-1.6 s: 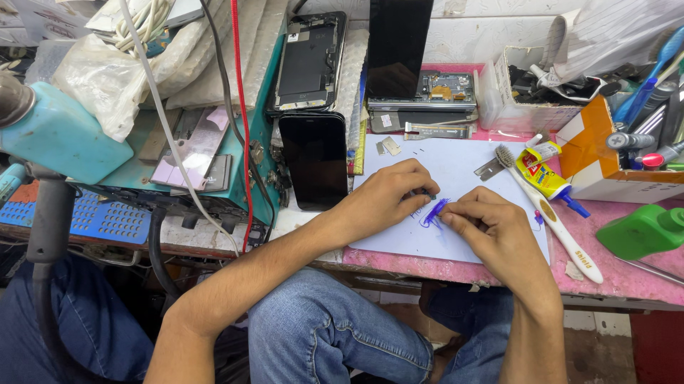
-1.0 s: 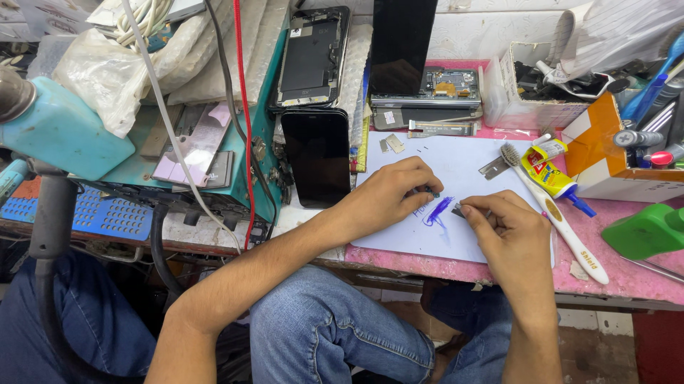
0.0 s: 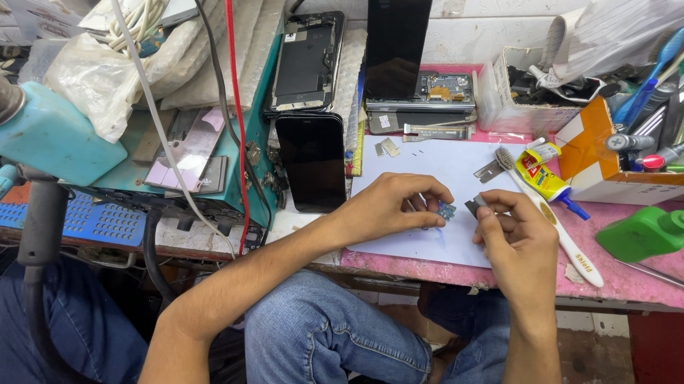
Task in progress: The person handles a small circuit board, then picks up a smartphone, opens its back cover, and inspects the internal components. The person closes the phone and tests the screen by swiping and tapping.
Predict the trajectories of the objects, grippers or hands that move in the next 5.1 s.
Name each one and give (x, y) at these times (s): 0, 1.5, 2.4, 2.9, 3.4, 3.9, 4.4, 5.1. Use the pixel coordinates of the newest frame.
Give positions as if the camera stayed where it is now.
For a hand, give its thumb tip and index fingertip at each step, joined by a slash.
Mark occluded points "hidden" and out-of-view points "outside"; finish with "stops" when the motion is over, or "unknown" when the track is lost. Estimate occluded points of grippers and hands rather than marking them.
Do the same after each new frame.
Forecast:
small blue circuit board: (445, 211) (428, 211) stops
metal razor blade: (476, 207) (464, 207) (448, 211) stops
left hand: (439, 225)/(449, 201) (429, 227)/(424, 207) (432, 226)/(422, 209) (432, 226)/(422, 210) (433, 227)/(423, 210) (433, 227)/(423, 210) (432, 228)/(422, 211) (431, 228)/(428, 209)
right hand: (480, 211)/(481, 198) (467, 213)/(472, 201) (452, 217)/(458, 210) stops

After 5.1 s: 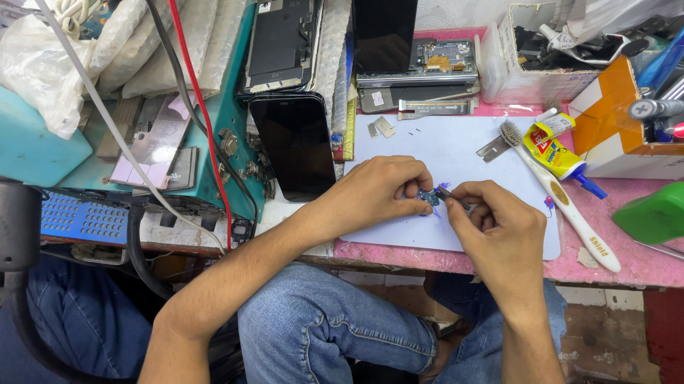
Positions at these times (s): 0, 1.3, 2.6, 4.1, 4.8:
metal razor blade: (446, 195) (446, 196) (446, 197) (444, 198) (465, 188)
left hand: (428, 213)/(424, 192) (427, 206)/(436, 186) (426, 207)/(437, 186) (425, 211)/(441, 186) (428, 202)/(442, 176)
right hand: (451, 204)/(457, 192) (459, 206)/(454, 191) (455, 206)/(453, 190) (450, 206)/(452, 192) (473, 197)/(480, 187)

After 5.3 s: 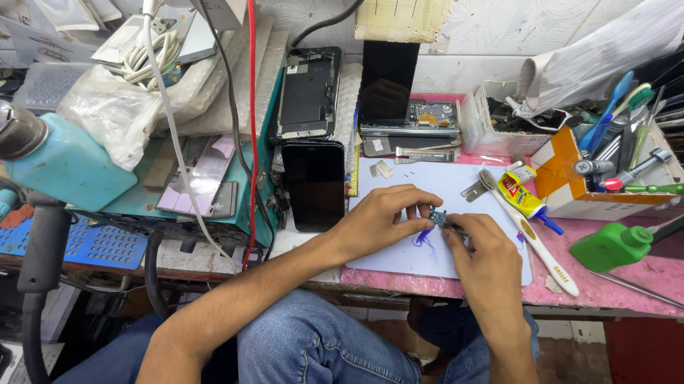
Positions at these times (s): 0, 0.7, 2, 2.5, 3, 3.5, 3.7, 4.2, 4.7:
small blue circuit board: (437, 218) (442, 229) (495, 211) stops
metal razor blade: (453, 226) (493, 219) stops
black smartphone: (314, 187) (314, 187) (362, 177) (444, 198) (433, 199) (425, 201) (421, 203) (422, 205) (429, 203)
left hand: (429, 228)/(441, 203) (435, 245)/(441, 220) (394, 191)/(388, 138) (412, 140)/(434, 129) (394, 142)/(463, 156) (391, 149)/(455, 163) (389, 146)/(452, 161) (391, 150)/(451, 164) (384, 153)/(449, 167)
right hand: (448, 232)/(453, 217) (447, 231)/(446, 215) (411, 245)/(415, 216) (429, 234)/(441, 188) (428, 224)/(423, 206) (418, 261)/(424, 243) (403, 279)/(409, 262) (410, 262)/(438, 219) (419, 270)/(467, 237)

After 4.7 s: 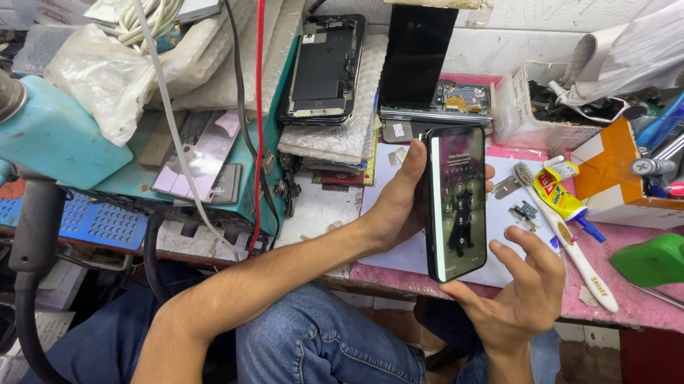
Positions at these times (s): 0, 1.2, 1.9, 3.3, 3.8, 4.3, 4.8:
black smartphone: (456, 203) (484, 225) (472, 231) (428, 238) (425, 235) (431, 235) (453, 239)
left hand: (410, 145)/(483, 163) (441, 251)/(468, 148) (397, 207)/(457, 137) (382, 180)/(466, 164) (393, 186)/(470, 170) (416, 187)/(467, 171) (423, 162)/(483, 169)
right hand: (440, 277)/(499, 245) (547, 300)/(536, 270) (511, 311)/(556, 286) (401, 328)/(479, 252) (392, 315)/(468, 249) (399, 311)/(458, 246) (556, 286)/(459, 244)

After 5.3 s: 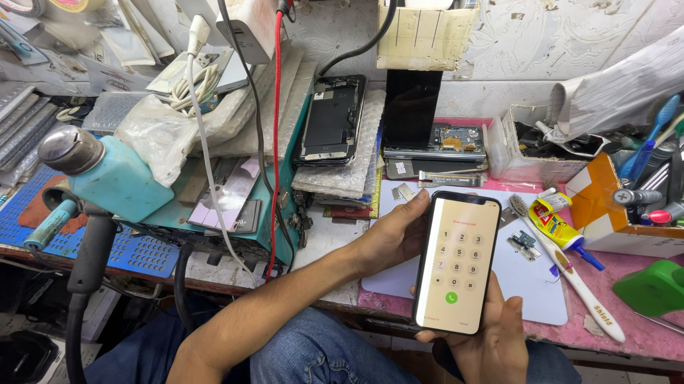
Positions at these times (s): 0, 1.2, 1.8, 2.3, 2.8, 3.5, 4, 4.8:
black smartphone: (457, 262) (440, 259) (438, 258) (451, 259) (445, 261) (456, 260) (460, 264) (454, 267)
left hand: (421, 193)/(463, 208) (413, 178)/(470, 201) (414, 179)/(473, 205) (436, 203)/(458, 193) (460, 274)/(442, 193) (453, 251)/(454, 205) (444, 225)/(456, 213) (433, 227)/(440, 184)
right hand: (523, 297)/(457, 254) (442, 315)/(440, 256) (441, 315)/(440, 254) (453, 306)/(450, 258) (404, 315)/(448, 265) (419, 313)/(488, 248) (430, 315)/(502, 252) (438, 325)/(494, 254)

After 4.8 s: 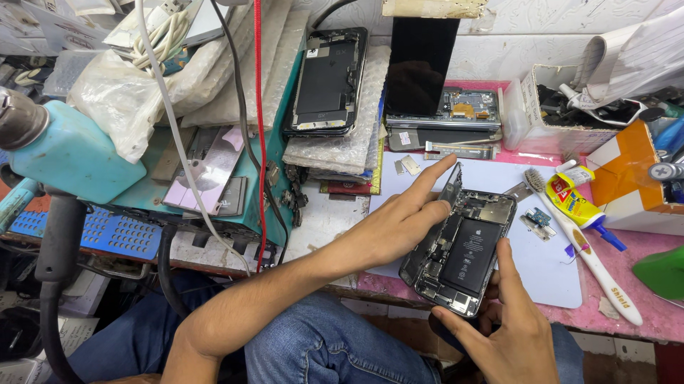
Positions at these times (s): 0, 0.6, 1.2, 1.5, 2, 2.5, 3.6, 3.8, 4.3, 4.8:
black smartphone: (464, 251) (469, 247) (468, 240) (467, 239) (464, 239) (465, 240) (460, 238) (464, 239) (465, 240) (475, 237)
left hand: (444, 207)/(452, 156) (434, 208)/(445, 168) (432, 215)/(424, 157) (427, 218)/(415, 185) (426, 220)/(413, 186) (429, 208)/(422, 179) (424, 212)/(415, 188) (429, 209)/(418, 184) (424, 206)/(423, 182) (422, 224)/(421, 182)
right hand: (443, 311)/(507, 235) (462, 311)/(512, 243) (483, 310)/(513, 253) (483, 309)/(509, 255) (477, 307)/(501, 256) (482, 305)/(510, 254) (476, 307)/(500, 260) (478, 305)/(509, 257) (476, 305)/(509, 257) (501, 300)/(520, 249)

